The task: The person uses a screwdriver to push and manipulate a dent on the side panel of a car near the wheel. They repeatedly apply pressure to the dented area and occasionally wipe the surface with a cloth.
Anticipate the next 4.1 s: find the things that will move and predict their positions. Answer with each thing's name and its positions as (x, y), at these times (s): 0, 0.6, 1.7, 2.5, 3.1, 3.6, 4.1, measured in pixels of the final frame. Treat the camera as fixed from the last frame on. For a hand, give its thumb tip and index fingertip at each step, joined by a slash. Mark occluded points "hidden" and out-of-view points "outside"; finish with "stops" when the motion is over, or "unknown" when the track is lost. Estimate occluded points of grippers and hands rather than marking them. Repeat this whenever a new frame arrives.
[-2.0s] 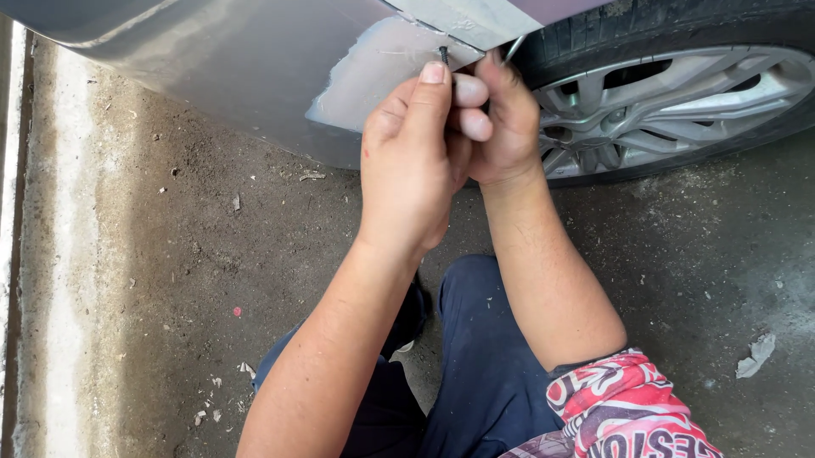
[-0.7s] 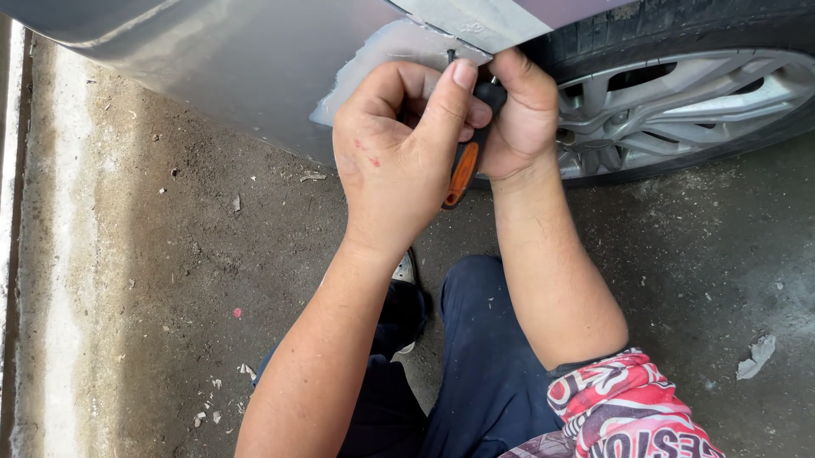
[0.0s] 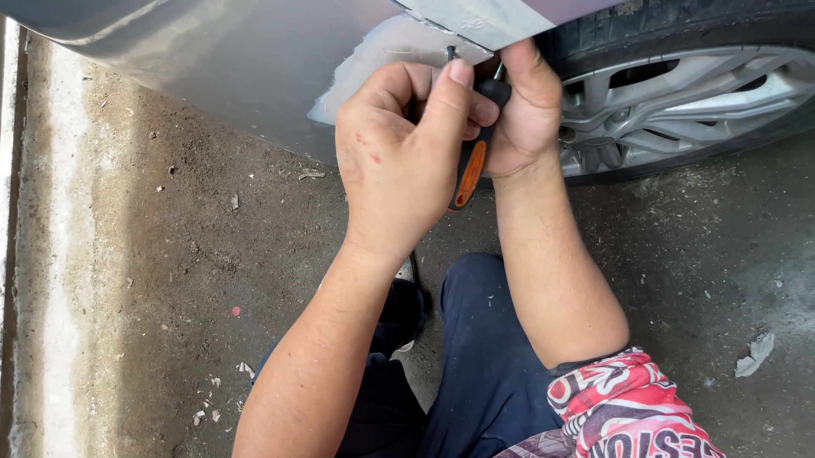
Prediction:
black and orange screwdriver: (493, 90) (489, 92) (482, 90) (478, 86) (484, 110) (487, 119) (492, 124)
small black screw: (451, 55) (444, 57) hidden hidden (429, 81) (448, 97) (426, 107)
left hand: (463, 60)/(464, 97) (442, 64)/(463, 108) (419, 63)/(454, 99) (443, 97)/(483, 129) (417, 98)/(402, 105) (434, 110)/(420, 117) (407, 116)/(391, 121)
right hand: (527, 33)/(471, 32) (517, 33)/(463, 33) (506, 38)/(461, 39) (501, 37)/(433, 30) (505, 63)/(466, 62) (498, 59)/(469, 70) (501, 71)/(480, 78)

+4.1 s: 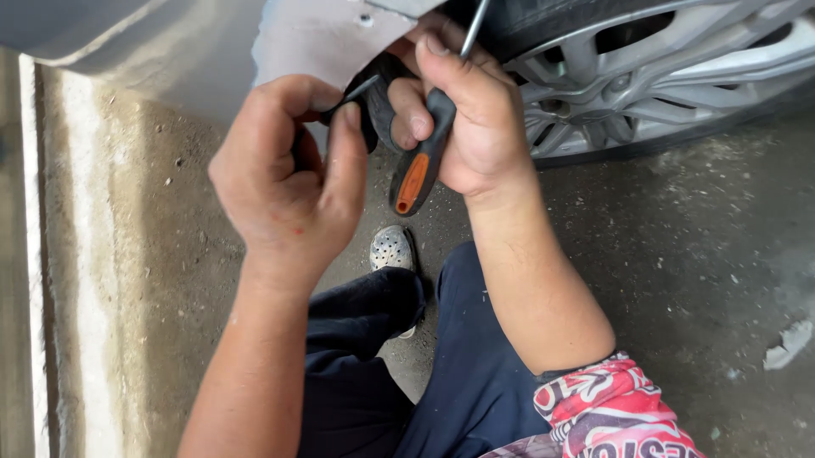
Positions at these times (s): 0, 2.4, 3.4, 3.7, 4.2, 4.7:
black and orange screwdriver: (443, 102) (613, 227) (446, 74) (449, 77) (445, 81) (454, 79)
small black screw: (358, 90) (412, 152) (373, 148) (375, 148) (387, 148) (391, 148)
left hand: (339, 102)/(319, 110) (398, 163)/(394, 163) (381, 150)/(369, 140) (376, 154)/(368, 146) (383, 156)/(379, 150) (385, 155)/(380, 148)
right hand: (444, 41)/(424, 50) (592, 212)/(596, 215) (403, 42)/(401, 26) (424, 50)/(427, 13) (417, 79)/(392, 23) (424, 81)/(388, 9)

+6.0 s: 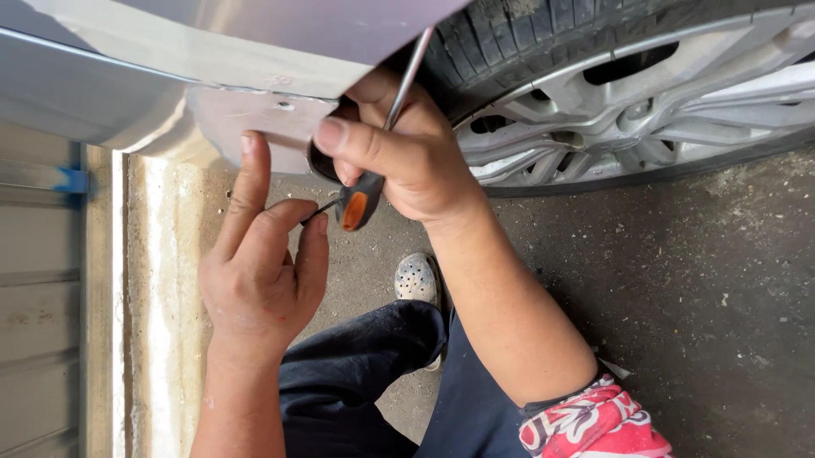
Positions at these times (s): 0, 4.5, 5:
black and orange screwdriver: (386, 134) (316, 156) hidden
small black screw: (320, 210) (304, 220) (295, 216)
left hand: (316, 213)/(304, 210) (291, 230)/(276, 234) (286, 234)/(271, 236)
right hand: (324, 142)/(293, 77) (310, 97)/(304, 90) unknown

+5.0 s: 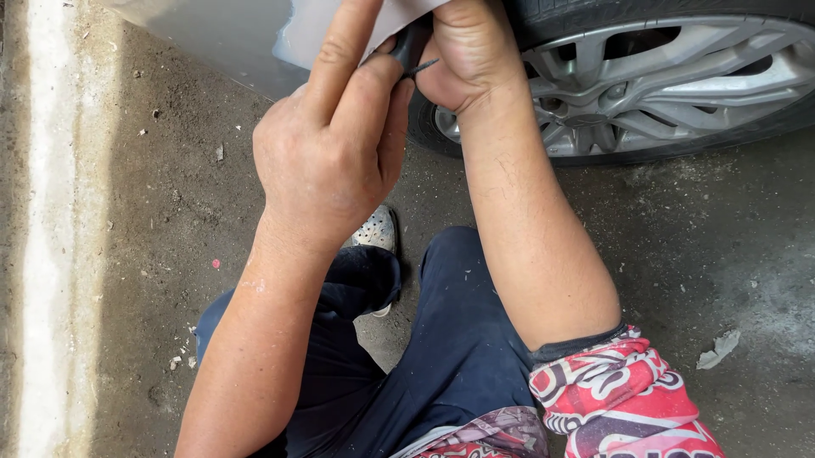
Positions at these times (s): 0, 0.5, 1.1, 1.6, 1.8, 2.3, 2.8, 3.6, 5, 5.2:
black and orange screwdriver: hidden hidden (448, 38) (460, 46) (454, 38) (464, 40) (471, 172) (367, 177) stops
small black screw: (420, 67) (422, 76) (422, 69) (416, 79) (422, 78) (424, 78) (331, 77) (232, 76) hidden hidden
left hand: (399, 87)/(390, 82) (400, 90)/(390, 74) (395, 87)/(387, 77) (405, 92)/(387, 86) (403, 95)/(391, 86) (406, 96)/(397, 83) (322, 36)/(331, 80) (217, 99)/(225, 106) (321, 201)/(316, 207) (350, 299)/(332, 287)

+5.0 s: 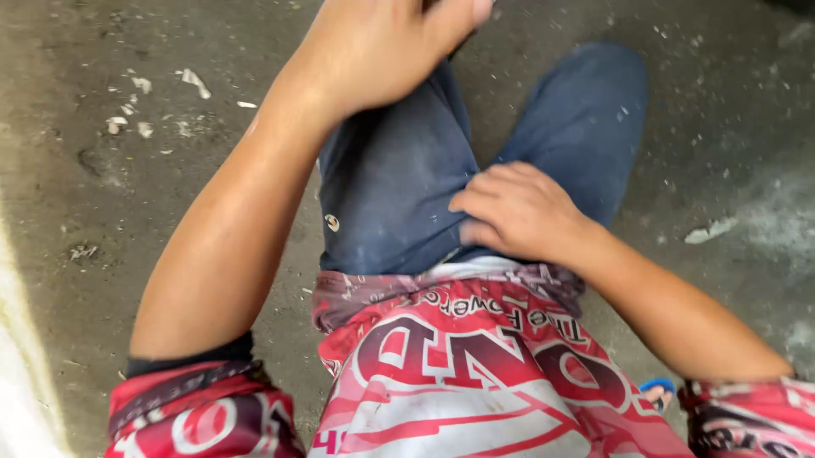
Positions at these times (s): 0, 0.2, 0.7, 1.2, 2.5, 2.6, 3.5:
left hand: (477, 24)/(446, 22) (480, 185)/(448, 160) (421, 223)/(421, 209) (536, 182)/(539, 165) unknown
right hand: (472, 225)/(467, 191) (485, 164)/(487, 148) (469, 217)/(464, 204) (550, 169)/(516, 159) unknown

